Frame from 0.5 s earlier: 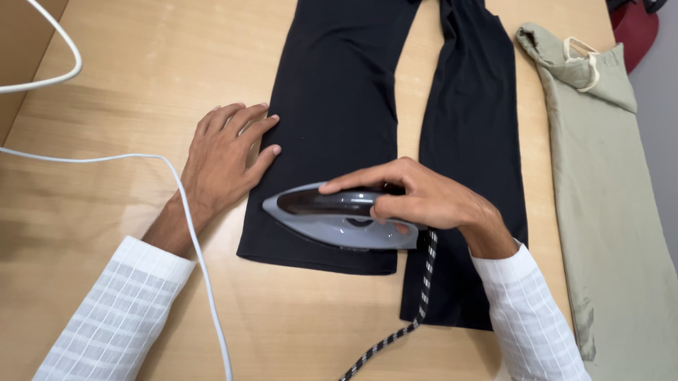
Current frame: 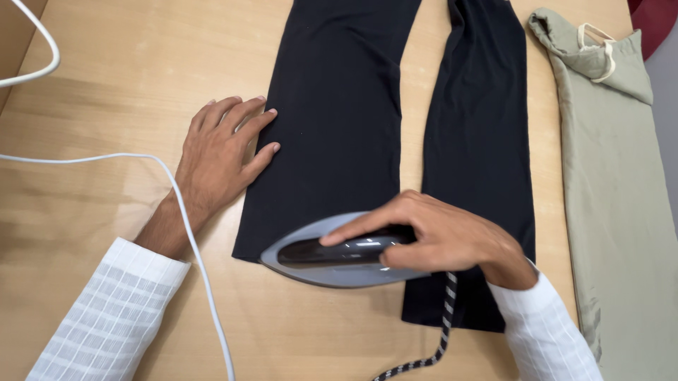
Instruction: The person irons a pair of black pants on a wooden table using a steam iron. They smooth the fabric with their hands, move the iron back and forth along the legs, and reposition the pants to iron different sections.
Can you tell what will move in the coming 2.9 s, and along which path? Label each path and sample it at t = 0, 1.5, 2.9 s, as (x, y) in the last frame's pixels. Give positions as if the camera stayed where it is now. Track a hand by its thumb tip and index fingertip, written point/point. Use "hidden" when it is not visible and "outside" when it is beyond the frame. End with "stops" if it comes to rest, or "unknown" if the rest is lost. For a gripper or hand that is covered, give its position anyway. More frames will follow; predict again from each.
grey and black steam iron: (344, 254) (204, 159) (51, 138)
black pants: (358, 83) (358, 83) (353, 192)
left hand: (275, 148)/(270, 114) (117, 249)/(113, 244) (323, 100)/(307, 95)
right hand: (399, 262)/(334, 242) (169, 110)/(175, 63) (339, 359)/(368, 307)

